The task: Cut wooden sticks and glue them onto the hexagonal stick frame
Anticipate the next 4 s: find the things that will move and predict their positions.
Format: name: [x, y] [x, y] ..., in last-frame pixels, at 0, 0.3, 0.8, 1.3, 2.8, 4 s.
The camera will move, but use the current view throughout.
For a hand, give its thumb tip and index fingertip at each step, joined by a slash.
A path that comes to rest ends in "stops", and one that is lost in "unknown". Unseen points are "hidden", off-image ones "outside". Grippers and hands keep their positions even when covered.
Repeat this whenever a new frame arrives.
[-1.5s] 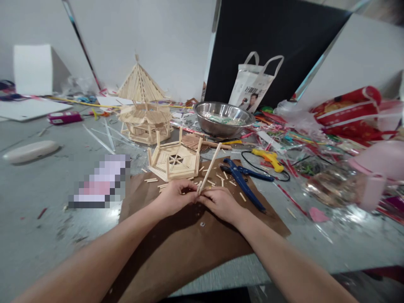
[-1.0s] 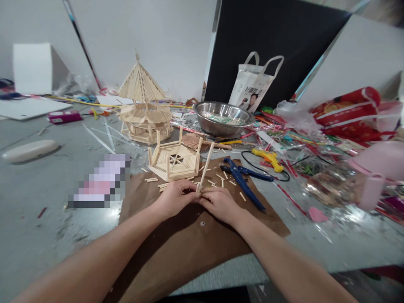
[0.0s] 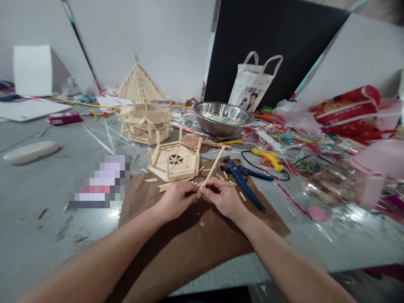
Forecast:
long wooden stick: [213, 168] [212, 169] [213, 170] [213, 171] [212, 167] [214, 178]
blue cutting pliers: [243, 178] [243, 178] [243, 178] [243, 178] [243, 178] [246, 219]
left hand: [200, 195]/[199, 199] [202, 197]/[197, 205] [202, 196]/[200, 204] [201, 198]/[199, 204] [196, 193]/[193, 202] [193, 193]/[190, 199]
right hand: [201, 190]/[198, 190] [201, 191]/[199, 191] [201, 192]/[199, 193] [201, 192]/[199, 193] [245, 194]/[253, 168] [247, 226]/[247, 229]

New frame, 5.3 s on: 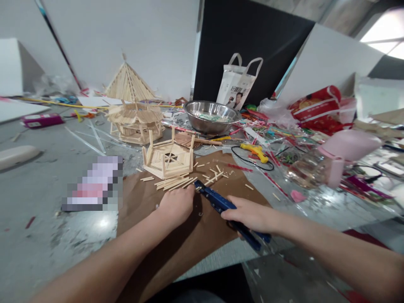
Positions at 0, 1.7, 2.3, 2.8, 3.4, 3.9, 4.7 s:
long wooden stick: [209, 181] hidden [208, 179] [213, 166] [213, 166] [213, 166] [210, 171]
blue cutting pliers: [226, 209] [222, 208] [219, 205] [218, 208] [227, 208] [245, 170] [241, 168]
right hand: [224, 214]/[227, 213] [223, 217]/[225, 218] [218, 216]/[224, 218] [217, 214]/[223, 217] [223, 211]/[228, 223] [239, 176]/[252, 173] [214, 168]/[211, 169]

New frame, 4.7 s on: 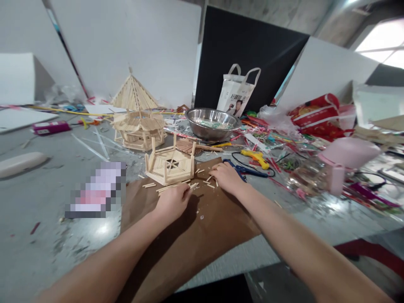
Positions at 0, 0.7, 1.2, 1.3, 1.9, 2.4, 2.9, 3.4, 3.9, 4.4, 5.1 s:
long wooden stick: [210, 178] [212, 165] [198, 183] stops
blue cutting pliers: [241, 172] [241, 172] [241, 172] [241, 172] [241, 172] [241, 172] [241, 172] [241, 172] [240, 176] [242, 175] [251, 169]
left hand: [191, 190]/[187, 197] [186, 184]/[183, 191] [194, 189]/[196, 191] [195, 190]/[196, 192] [195, 193]/[195, 197] [195, 193]/[196, 197] [194, 193]/[193, 198] [194, 193]/[192, 198] [194, 194]/[190, 200] stops
right hand: [214, 175]/[212, 176] [212, 166]/[212, 166] [197, 185]/[198, 184] [196, 186]/[196, 185] [195, 189]/[195, 187] [195, 189]/[195, 189] [195, 190]/[196, 190] [199, 187]/[197, 187] [243, 192]/[247, 171] [251, 186]/[246, 166] [253, 178]/[249, 172]

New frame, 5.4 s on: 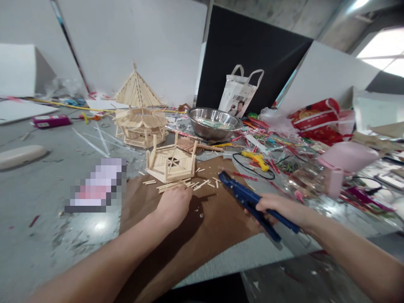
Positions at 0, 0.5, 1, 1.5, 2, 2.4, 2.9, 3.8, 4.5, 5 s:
long wooden stick: [199, 186] [202, 194] [203, 197] [203, 197] [201, 196] [201, 195] [201, 195] [201, 195] [199, 195] [195, 193]
blue cutting pliers: [249, 200] [231, 216] [230, 219] [229, 221] [224, 218] [221, 215] [219, 213] [219, 213] [219, 212] [229, 199]
left hand: [184, 196]/[186, 199] [188, 202]/[190, 205] [190, 205]/[192, 208] [191, 205]/[193, 208] [190, 204]/[191, 207] [190, 203]/[191, 205] [189, 202]/[191, 205] [188, 202]/[190, 205] [188, 202]/[190, 204] [185, 198]/[186, 201]
right hand: [256, 207]/[250, 209] [237, 225]/[232, 229] [232, 229]/[228, 230] [232, 234]/[226, 228] [221, 226]/[223, 223] [216, 222]/[221, 223] [216, 222]/[222, 221] [215, 222]/[222, 221] [215, 220]/[222, 221] [223, 206]/[228, 202]

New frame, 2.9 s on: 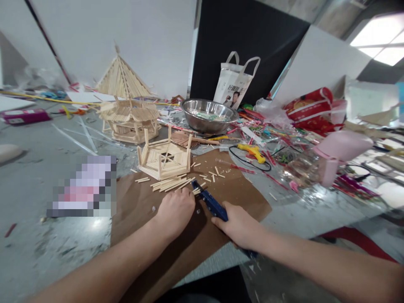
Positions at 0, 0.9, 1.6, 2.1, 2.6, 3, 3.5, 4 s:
blue cutting pliers: [217, 209] [216, 208] [217, 207] [226, 194] [210, 168] [208, 176] stops
left hand: [186, 199]/[188, 201] [185, 199]/[187, 201] [185, 199]/[187, 201] [181, 195]/[183, 197] [182, 194]/[182, 195] [179, 195]/[182, 194] [183, 195]/[189, 190] [183, 195]/[189, 191]
right hand: [214, 218]/[220, 216] [212, 218]/[220, 216] [213, 215]/[220, 215] [221, 201]/[226, 196] [208, 174]/[224, 163] [226, 166]/[229, 164] [249, 175]/[248, 178] [244, 174]/[237, 171]

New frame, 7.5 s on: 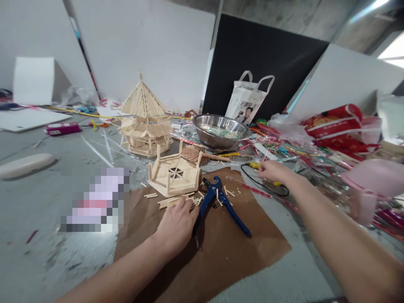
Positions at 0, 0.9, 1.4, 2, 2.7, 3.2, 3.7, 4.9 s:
chopsticks in red-printed wrapper: [190, 143] [190, 143] [190, 143] [190, 143] [190, 143] [190, 142] [189, 141] [213, 154]
left hand: [192, 217]/[197, 213] [192, 218]/[198, 211] [192, 217]/[197, 212] [192, 217]/[197, 212] [194, 215]/[199, 210] [197, 216]/[200, 213] [194, 213]/[196, 206] [198, 199]/[200, 193]
right hand: [259, 176]/[259, 177] [221, 164]/[223, 161] [228, 174]/[227, 176] [214, 165]/[214, 165] [205, 155]/[206, 151] [207, 152]/[207, 150] [205, 152]/[206, 150] [221, 177]/[218, 177]

